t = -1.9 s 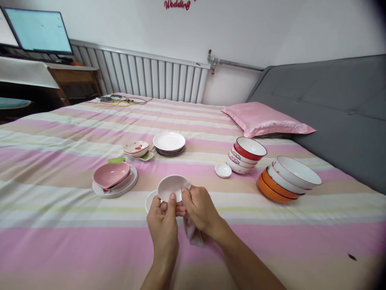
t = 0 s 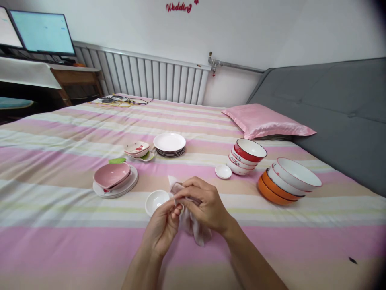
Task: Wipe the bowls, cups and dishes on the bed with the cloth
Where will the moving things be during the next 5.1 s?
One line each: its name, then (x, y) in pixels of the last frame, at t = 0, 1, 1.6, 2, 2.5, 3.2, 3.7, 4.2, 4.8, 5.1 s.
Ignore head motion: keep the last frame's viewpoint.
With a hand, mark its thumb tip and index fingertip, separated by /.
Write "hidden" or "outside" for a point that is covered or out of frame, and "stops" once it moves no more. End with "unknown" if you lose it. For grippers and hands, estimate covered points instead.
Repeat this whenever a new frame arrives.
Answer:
small white bowl: (178, 200) (183, 197) (182, 193) (182, 193) (182, 197) (180, 194) (181, 199) (176, 192) (184, 212) (186, 212)
pale pink cloth: (194, 221) (204, 210) (200, 222) (198, 212) (197, 220) (197, 223) (196, 223) (205, 220) (202, 229) (201, 229)
left hand: (178, 203)/(177, 201) (180, 200)/(179, 199) (189, 209)/(173, 177) (188, 209)/(172, 178) (192, 213)/(179, 178) (189, 210)/(176, 178) (190, 215)/(181, 179) (176, 201)/(170, 179) (175, 191)/(184, 197) (176, 194)/(183, 199)
right hand: (184, 198)/(176, 197) (197, 177)/(192, 183) (188, 185)/(184, 185) (195, 179)/(196, 177) (187, 189)/(180, 185) (194, 198)/(181, 202) (191, 197)/(177, 202) (210, 194)/(198, 202) (189, 193)/(176, 195) (187, 196)/(178, 200)

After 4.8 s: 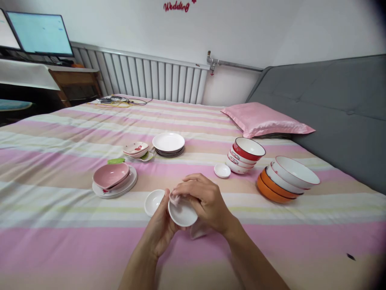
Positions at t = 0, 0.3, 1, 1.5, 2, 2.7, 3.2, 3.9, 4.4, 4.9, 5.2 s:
small white bowl: (182, 211) (185, 211) (184, 206) (182, 204) (182, 204) (180, 197) (172, 191) (170, 190) stops
pale pink cloth: (199, 227) (198, 227) (201, 210) (198, 216) (198, 211) (198, 208) (193, 216) stops
left hand: (173, 190)/(182, 196) (174, 193)/(181, 198) (174, 196)/(179, 200) (175, 194)/(185, 194) (176, 193)/(181, 198) (187, 202)/(182, 186) (182, 200)/(170, 181) (177, 197)/(163, 180) stops
right hand: (186, 192)/(173, 194) (184, 195)/(175, 199) (201, 175)/(202, 174) (186, 190)/(183, 182) (197, 178)/(189, 178) (198, 173)/(195, 180) (186, 184)/(175, 191) (174, 197)/(176, 199) (185, 186)/(184, 187) (182, 197)/(180, 189) (180, 198)/(185, 194)

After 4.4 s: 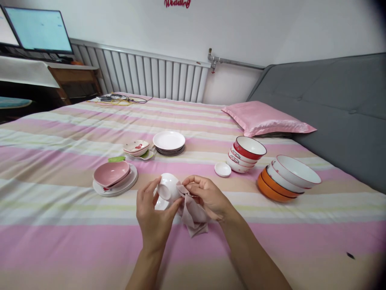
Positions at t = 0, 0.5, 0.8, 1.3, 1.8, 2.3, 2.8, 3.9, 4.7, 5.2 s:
small white bowl: (169, 188) (170, 188) (170, 187) (168, 188) (174, 190) (186, 208) (175, 199) (166, 193) (176, 190) (183, 190)
pale pink cloth: (194, 213) (194, 214) (194, 216) (199, 203) (197, 203) (203, 203) (192, 201) (203, 201) (196, 210) (195, 217)
left hand: (180, 196)/(162, 177) (180, 197)/(164, 178) (179, 197)/(163, 178) (181, 195)/(162, 177) (185, 199)/(166, 178) (184, 227)/(192, 191) (172, 211)/(180, 184) (170, 201)/(166, 178) (182, 198)/(171, 179) (183, 202)/(184, 182)
right hand: (185, 185)/(184, 186) (182, 195)/(180, 188) (180, 196)/(186, 192) (203, 170)/(208, 177) (201, 169)/(206, 177) (203, 171)/(205, 178) (195, 182)/(191, 175) (211, 168)/(209, 178) (190, 193)/(186, 181) (187, 195)/(185, 192)

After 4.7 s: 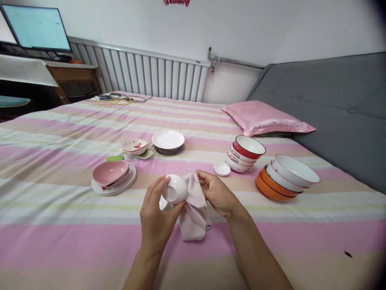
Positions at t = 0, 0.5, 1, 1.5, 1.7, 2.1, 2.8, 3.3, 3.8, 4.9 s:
small white bowl: (175, 189) (181, 189) (183, 185) (181, 190) (181, 192) (179, 191) (178, 187) (180, 191) (180, 187) (177, 185)
pale pink cloth: (194, 209) (194, 216) (194, 217) (193, 217) (192, 216) (191, 212) stops
left hand: (181, 197)/(170, 178) (182, 201)/(183, 182) (181, 198)/(167, 178) (176, 197)/(173, 177) (174, 198)/(180, 179) (175, 197)/(175, 177) (172, 194)/(172, 184) (172, 195)/(173, 184) (180, 195)/(184, 200) (170, 196)/(170, 191)
right hand: (189, 193)/(185, 180) (186, 194)/(184, 191) (191, 187)/(188, 184) (189, 202)/(185, 195) (186, 205)/(186, 202) (183, 199)/(184, 198) (187, 200)/(184, 192) (187, 202)/(186, 196) (187, 198)/(190, 198) (201, 178)/(195, 186)

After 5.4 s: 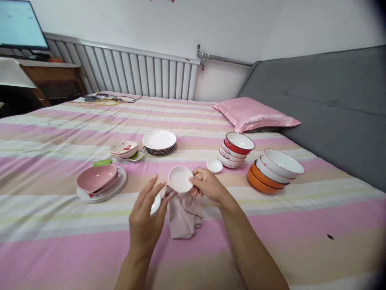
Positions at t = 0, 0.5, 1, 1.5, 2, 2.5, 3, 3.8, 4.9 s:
small white bowl: (180, 180) (215, 164) (215, 165) (212, 167) stops
pale pink cloth: (183, 214) (182, 211) (182, 211) (182, 211) (182, 210) (180, 204) (161, 192) (178, 210) (173, 208)
small white bowl: (155, 204) (155, 204) (148, 201) (150, 203) (148, 204) (147, 193) (149, 200) (160, 200) (154, 198)
left hand: (168, 198)/(167, 185) (140, 189)/(133, 186) (155, 209)/(146, 186) (154, 211)/(145, 190) (155, 212)/(144, 196) (145, 191)/(150, 187) (158, 198)/(156, 185) (170, 214)/(160, 181) (167, 205)/(156, 180)
right hand: (188, 179)/(191, 179) (219, 165)/(218, 168) (221, 163)/(221, 167) (177, 194)/(177, 183) (185, 180)/(188, 187) (183, 173)/(185, 180) (161, 203)/(150, 186) (174, 177)/(173, 192) (171, 193)/(175, 187)

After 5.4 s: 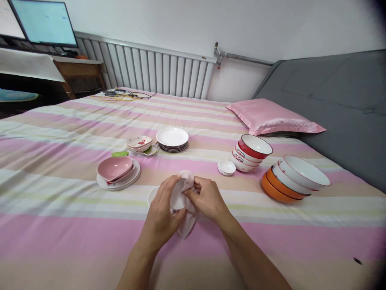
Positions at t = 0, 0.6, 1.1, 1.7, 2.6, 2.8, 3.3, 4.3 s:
pale pink cloth: (188, 206) (190, 197) (184, 206) (188, 197) (187, 200) (185, 203) (183, 201) (182, 201)
small white bowl: (177, 194) (182, 181) (177, 193) (180, 184) (181, 186) (177, 186) (179, 206) (181, 207)
left hand: (179, 204)/(182, 177) (181, 195)/(173, 178) (172, 194)/(174, 200) (181, 192)/(176, 184) (178, 192)/(175, 187) (177, 192)/(175, 188) (171, 202)/(176, 210) (174, 202)/(178, 208)
right hand: (187, 190)/(183, 189) (187, 180)/(191, 174) (189, 185)/(186, 188) (191, 181)/(191, 176) (191, 182)/(191, 178) (186, 184)/(189, 179) (189, 193)/(185, 197) (189, 193)/(190, 196)

